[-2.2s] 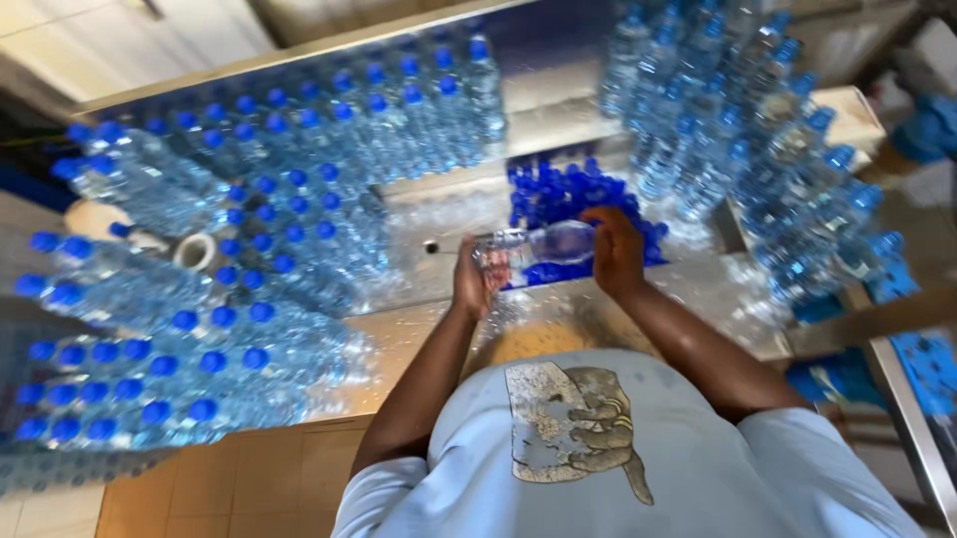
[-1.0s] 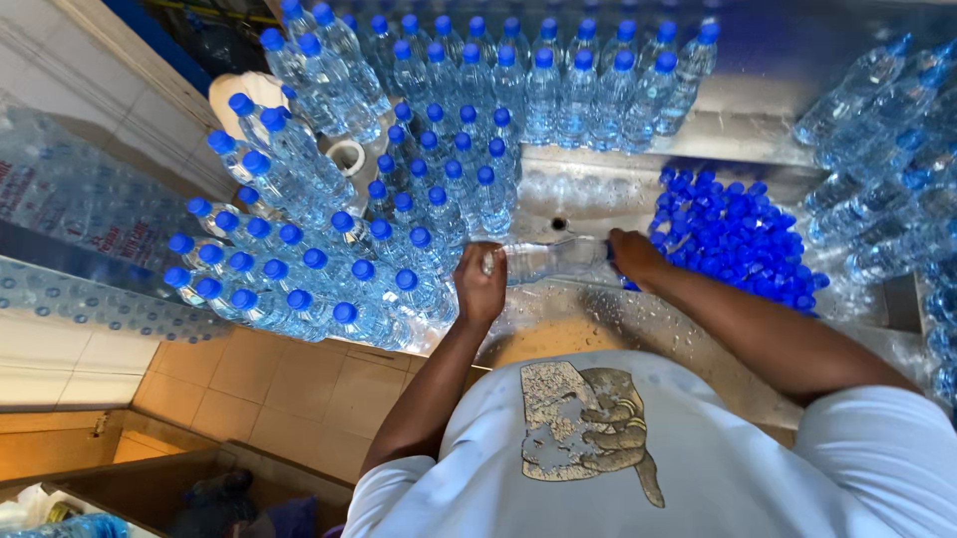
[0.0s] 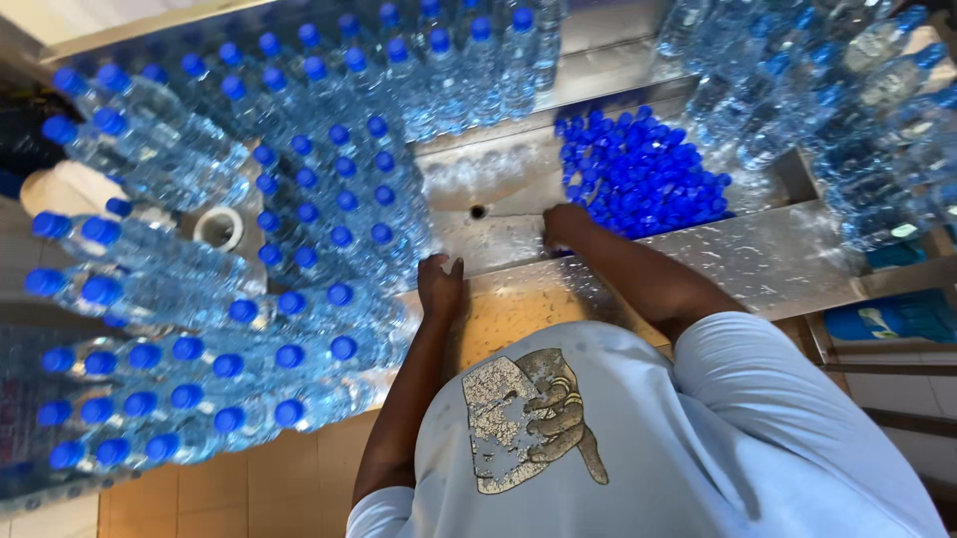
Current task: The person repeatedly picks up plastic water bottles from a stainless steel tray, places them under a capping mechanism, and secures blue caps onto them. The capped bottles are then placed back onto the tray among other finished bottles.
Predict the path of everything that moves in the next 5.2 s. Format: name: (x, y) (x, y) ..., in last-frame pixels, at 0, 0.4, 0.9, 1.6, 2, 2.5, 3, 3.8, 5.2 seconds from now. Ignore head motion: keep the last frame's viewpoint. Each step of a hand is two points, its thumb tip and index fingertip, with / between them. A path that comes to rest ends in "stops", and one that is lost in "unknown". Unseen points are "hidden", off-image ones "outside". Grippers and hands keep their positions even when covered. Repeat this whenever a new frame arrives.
clear water bottle with blue cap: hidden hidden (767, 127) (581, 231) (530, 258) (511, 253) (451, 195) (418, 150) (418, 150)
left hand: (461, 261)/(447, 257) (510, 246)/(499, 243) (548, 239)/(539, 238) (545, 233)/(529, 215) (468, 255)/(476, 264) (453, 257)/(458, 267) (466, 261)/(427, 235) (480, 245)/(456, 224) (514, 213)/(537, 226)
right hand: (543, 247)/(547, 227) (693, 145)/(699, 143) (775, 103)/(785, 97) (635, 173)/(603, 198) (572, 220)/(563, 213) (560, 201)/(563, 211) (442, 156)/(450, 145) (539, 208)/(540, 188) (640, 191)/(628, 174)

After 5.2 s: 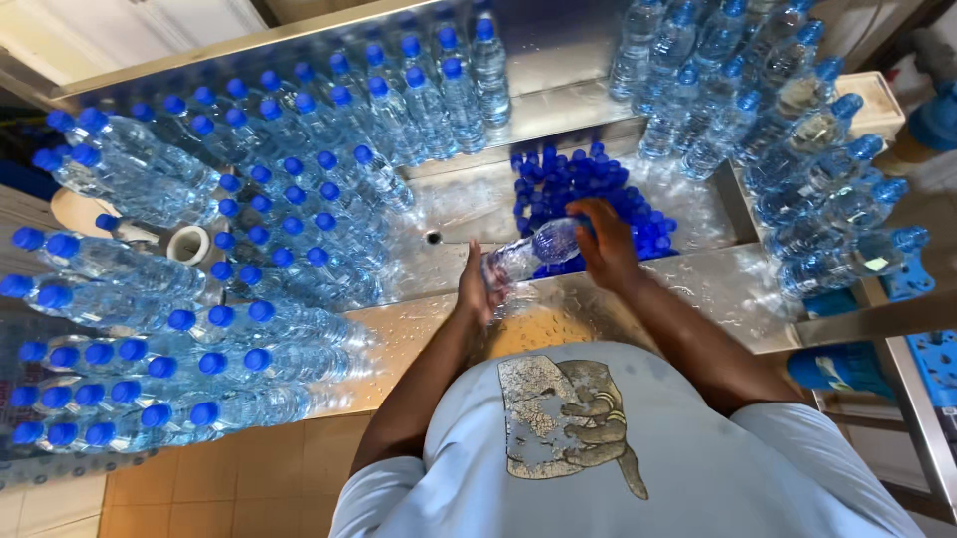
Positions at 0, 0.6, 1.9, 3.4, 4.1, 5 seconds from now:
clear water bottle with blue cap: (535, 251) (460, 271) (394, 230) (375, 213) stops
clear water bottle with blue cap: hidden hidden hidden (702, 139) (586, 217) (447, 292)
left hand: (467, 241)/(497, 254) (411, 267)/(413, 265) (412, 279)/(376, 250) (490, 276)/(472, 250) (479, 233)/(499, 240) (406, 286)/(416, 300)
right hand: (577, 226)/(568, 210) (515, 224)/(507, 234) (383, 200)/(397, 189) (719, 93)/(749, 69) (647, 183)/(648, 184) (498, 268)/(498, 249)

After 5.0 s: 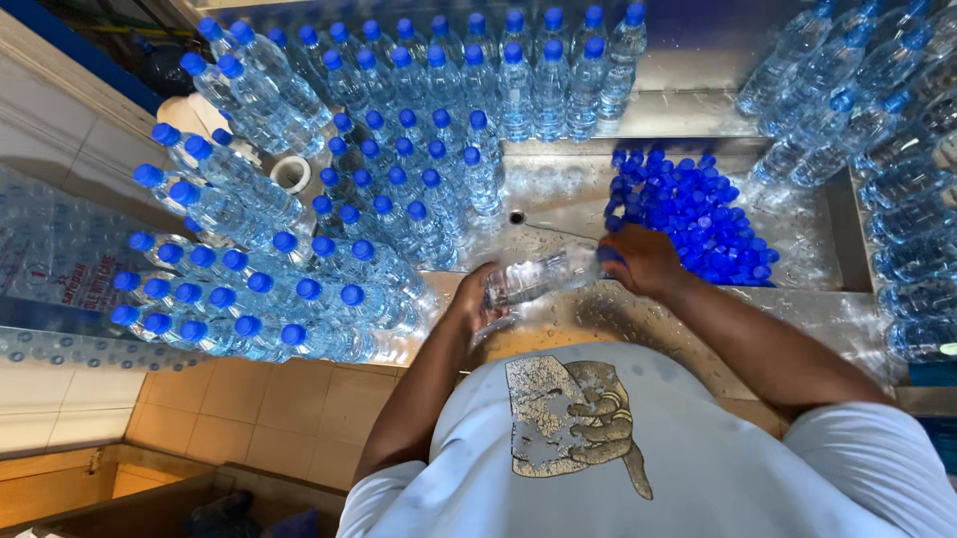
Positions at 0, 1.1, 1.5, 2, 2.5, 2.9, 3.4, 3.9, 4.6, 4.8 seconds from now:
clear water bottle with blue cap: (541, 276) (473, 208) stops
clear water bottle with blue cap: hidden hidden outside outside outside outside (715, 290) (554, 266) (530, 270) (539, 276)
left hand: (495, 262)/(501, 278) (513, 247)/(490, 221) (569, 250)/(535, 230) (626, 254)/(598, 229) (637, 257)/(621, 235) (622, 258)/(614, 243) (592, 244)/(601, 264) (494, 246)/(497, 257) (470, 257)/(477, 269) (482, 258)/(489, 269)
right hand: (599, 264)/(600, 245) (625, 198)/(631, 187) (761, 267)/(755, 255) (825, 281)/(830, 266) outside outside (761, 290)/(774, 284) (608, 250)/(617, 260) (583, 263)/(600, 255) (592, 245)/(588, 238)

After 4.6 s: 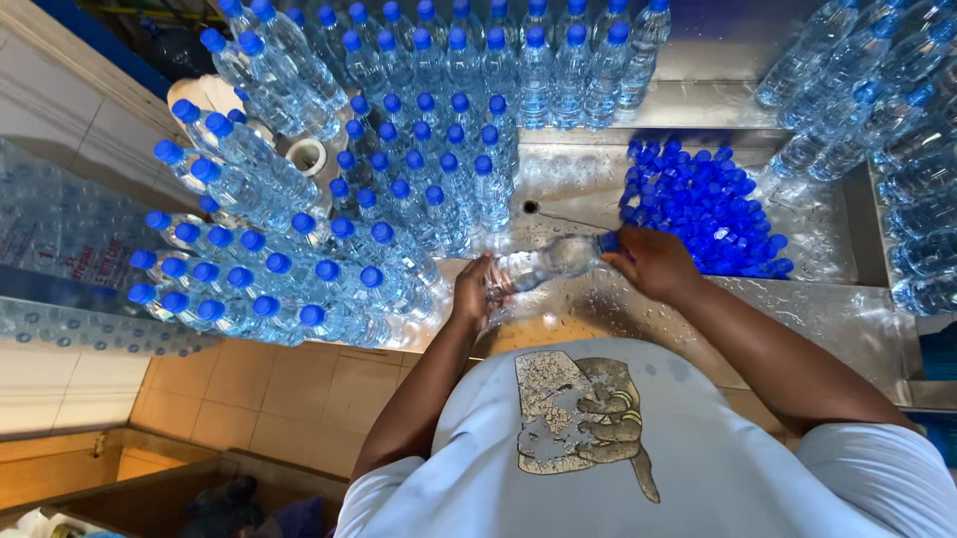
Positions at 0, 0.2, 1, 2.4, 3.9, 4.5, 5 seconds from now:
clear water bottle with blue cap: (550, 263) (559, 270) (498, 226) (477, 227) stops
clear water bottle with blue cap: hidden hidden hidden outside (541, 263) (575, 252) (535, 296)
left hand: (488, 249)/(495, 261) (503, 250)/(508, 261) (497, 285)/(499, 261) (614, 275)/(617, 255) (506, 281)/(489, 270) (523, 257)/(507, 249) (467, 310)/(468, 300)
right hand: (605, 257)/(621, 250) (614, 239)/(609, 232) (495, 214)/(501, 200) outside (586, 214)/(571, 225) (597, 192)/(592, 204) (571, 242)/(563, 236)

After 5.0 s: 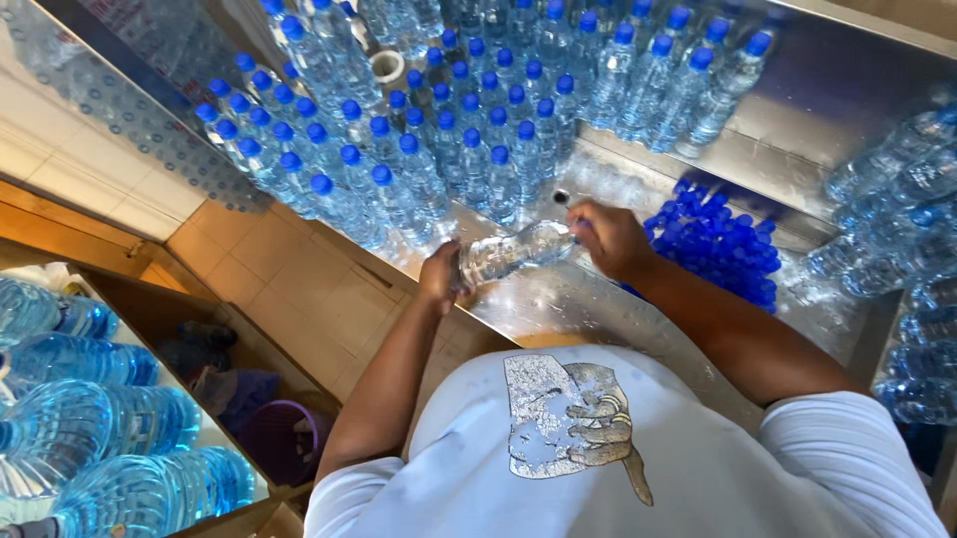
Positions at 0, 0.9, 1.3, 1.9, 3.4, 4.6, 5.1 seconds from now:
clear water bottle with blue cap: (516, 251) (386, 225) stops
clear water bottle with blue cap: hidden hidden hidden (869, 236) (510, 225) (459, 187) (459, 187)
left hand: (461, 251)/(466, 244) (436, 263)/(393, 246) (418, 268)/(375, 264) (561, 258)/(556, 247) (457, 214)/(461, 224) (499, 252)/(496, 239) (567, 259)/(568, 247)
right hand: (575, 224)/(572, 219) (428, 281)/(435, 260) (624, 255)/(630, 243) (905, 197)/(937, 194) (567, 196)/(567, 212) (583, 219)/(601, 206) (665, 280)/(673, 271)

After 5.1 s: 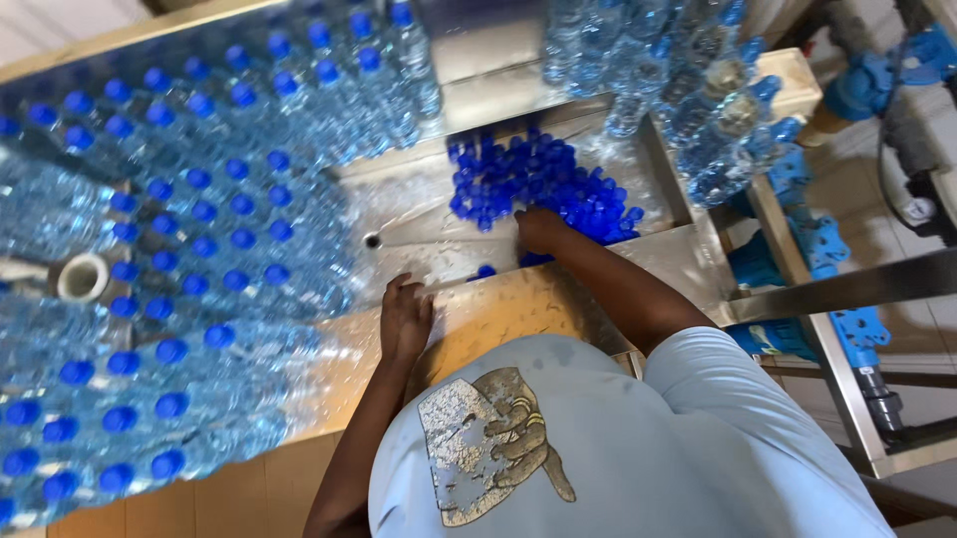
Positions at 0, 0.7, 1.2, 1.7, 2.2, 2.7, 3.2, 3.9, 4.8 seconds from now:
clear water bottle with blue cap: hidden (644, 99) (555, 199) (444, 294) (378, 347) (356, 360) (321, 387) (280, 387) (280, 387)
left hand: (430, 299)/(421, 288) (454, 299)/(447, 286) (435, 280)/(443, 275) (393, 323)/(388, 311) (322, 383)/(340, 385) (318, 402)/(320, 391) (363, 366)/(314, 385) (370, 361)/(336, 385) (397, 340)/(385, 342)
right hand: (514, 234)/(513, 220) (652, 58)/(664, 28) (548, 165)/(556, 156) (461, 235)/(460, 243) (397, 275)/(402, 267) (383, 293)/(404, 297) (290, 400)/(316, 362) (523, 253)/(528, 243) (586, 25)/(602, 10)

